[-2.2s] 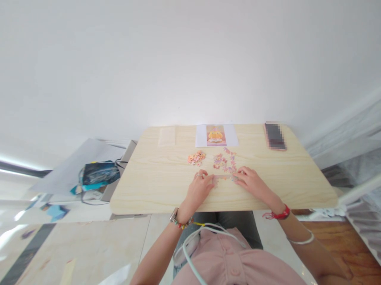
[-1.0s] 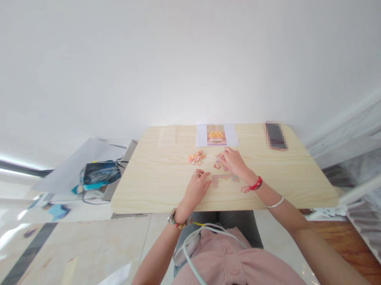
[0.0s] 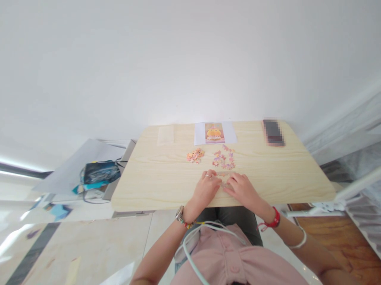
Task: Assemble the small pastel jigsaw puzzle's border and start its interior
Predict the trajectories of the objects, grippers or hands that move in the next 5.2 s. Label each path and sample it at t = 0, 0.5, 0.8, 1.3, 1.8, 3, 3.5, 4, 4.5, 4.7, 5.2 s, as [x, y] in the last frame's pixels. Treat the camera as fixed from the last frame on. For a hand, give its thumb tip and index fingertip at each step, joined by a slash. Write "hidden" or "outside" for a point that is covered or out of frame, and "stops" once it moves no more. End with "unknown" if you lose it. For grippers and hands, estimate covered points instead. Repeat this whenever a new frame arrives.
small pastel puzzle piece: [223, 184] [223, 185] [225, 185] [235, 182] [234, 180] [234, 180] [235, 181] [235, 181] hidden hidden hidden
small lilac puzzle piece: hidden hidden hidden hidden hidden hidden [232, 165] [231, 166] [234, 171] [233, 177] [234, 184]
left hand: [217, 186]/[222, 183] [216, 186]/[222, 185] [219, 187]/[224, 185] [231, 184]/[233, 181] [229, 183]/[232, 179] [231, 182]/[233, 180] [209, 180]/[212, 175] [208, 180]/[212, 175] [214, 181]/[218, 176] [219, 185]/[223, 181] [228, 192]/[234, 187]
right hand: [225, 188]/[228, 187] [227, 189]/[229, 188] [228, 188]/[228, 188] [238, 183]/[237, 182] [237, 181]/[237, 181] [236, 181]/[236, 183] [238, 171]/[236, 171] [233, 168]/[232, 168] [235, 175]/[235, 174] [236, 179]/[235, 179] [237, 186]/[237, 185]

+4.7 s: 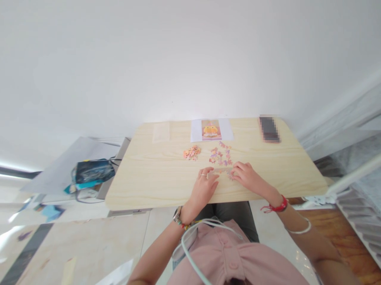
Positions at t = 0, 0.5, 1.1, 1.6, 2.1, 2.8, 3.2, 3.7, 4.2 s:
small lilac puzzle piece: [229, 173] [231, 180] [231, 181] [232, 181] [232, 181] [232, 181] [232, 181] [232, 181] hidden
pink puzzle edge piece: hidden hidden hidden hidden hidden hidden hidden [220, 155] [212, 160]
left hand: [215, 182]/[219, 178] [224, 189]/[230, 183] [226, 187]/[232, 182] [223, 185]/[228, 177] [202, 176]/[204, 172] [202, 175]/[204, 170] [204, 174]/[205, 169] [202, 174]/[204, 170] [212, 162]/[212, 164]
right hand: [232, 176]/[231, 176] [233, 182]/[233, 181] [233, 182]/[233, 183] [235, 178]/[233, 179] [223, 159]/[220, 159] [218, 154]/[219, 156] [223, 159]/[221, 160] [221, 158]/[221, 158] [216, 163]/[214, 161]

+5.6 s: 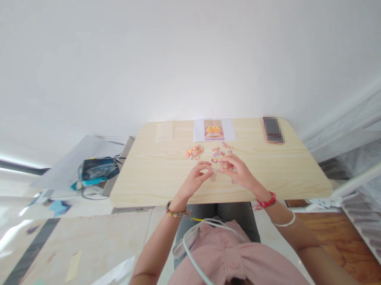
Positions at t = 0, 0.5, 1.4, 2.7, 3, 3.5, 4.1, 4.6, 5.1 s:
pink puzzle edge piece: [215, 167] [214, 174] [213, 181] stops
left hand: [214, 171]/[213, 174] [214, 177]/[215, 180] [209, 181]/[212, 180] [210, 179]/[212, 168] [210, 177]/[211, 167] [208, 175]/[210, 166] [206, 171]/[208, 164] [208, 169]/[209, 162] [208, 168]/[209, 164]
right hand: [221, 169]/[218, 165] [220, 176]/[218, 175] [216, 185]/[215, 182] [235, 174]/[230, 165] [235, 173]/[230, 164] [236, 173]/[230, 166] [212, 161]/[214, 162] [222, 156]/[223, 158] [232, 156]/[230, 157]

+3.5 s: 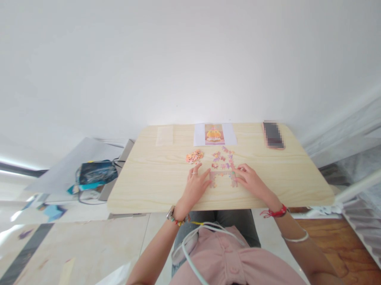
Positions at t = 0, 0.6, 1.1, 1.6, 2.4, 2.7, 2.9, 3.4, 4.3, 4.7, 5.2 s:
left hand: [208, 181]/[210, 171] [207, 176]/[208, 169] [209, 174]/[209, 167] [208, 173]/[209, 169] [202, 173]/[203, 170] [201, 173]/[203, 170] [202, 173]/[203, 170] [203, 175]/[205, 172] [204, 174]/[205, 170] [210, 168]/[211, 164] [209, 168]/[210, 165]
right hand: [237, 179]/[231, 172] [213, 166]/[214, 167] [223, 161]/[224, 163] [233, 162]/[230, 162] [231, 157]/[227, 158] [226, 162]/[223, 163] [225, 162]/[225, 164] [220, 167]/[221, 169] [226, 161]/[225, 163] [222, 164]/[221, 165] [221, 152]/[217, 152]

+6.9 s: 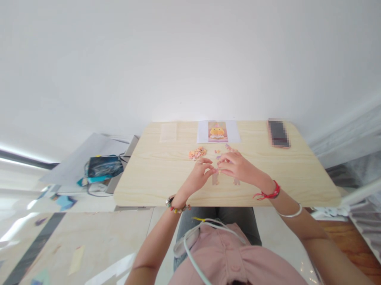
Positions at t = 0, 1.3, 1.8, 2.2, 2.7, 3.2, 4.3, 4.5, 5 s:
pink puzzle edge piece: [217, 169] [216, 186] stops
left hand: [215, 170]/[215, 173] [213, 187]/[214, 185] [212, 186]/[213, 185] [211, 185]/[212, 183] [210, 183]/[213, 180] [206, 176]/[208, 174] [212, 165]/[215, 163] [211, 166]/[213, 164] [209, 167]/[210, 165]
right hand: [221, 171]/[219, 170] [217, 187]/[218, 188] [217, 188]/[218, 189] [219, 188]/[218, 188] [227, 177]/[222, 176] [222, 162]/[222, 163] [246, 156]/[243, 155] [241, 156]/[237, 154] [236, 150]/[235, 151]

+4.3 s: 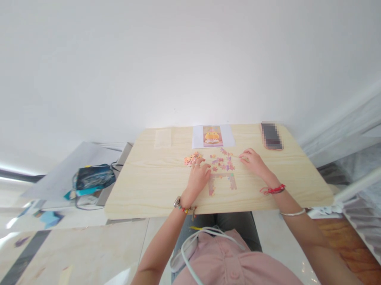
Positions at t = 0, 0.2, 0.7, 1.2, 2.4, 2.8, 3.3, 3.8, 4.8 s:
pink-purple puzzle edge piece: hidden hidden [227, 154] [225, 151] [218, 165] [220, 173] [228, 184] [234, 191] [234, 192]
left hand: [208, 170]/[211, 168] [208, 171]/[210, 170] [205, 172]/[207, 170] [207, 172]/[208, 170] [215, 171]/[218, 172] [218, 177]/[217, 173] [224, 187]/[226, 182] [231, 192]/[232, 192] [231, 193]/[232, 193]
right hand: [242, 159]/[239, 159] [237, 160]/[233, 158] [232, 154]/[231, 155] [225, 152]/[227, 155] [221, 168]/[218, 167] [224, 177]/[222, 174] [230, 186]/[228, 183] [237, 193]/[235, 191] [238, 193]/[236, 192]

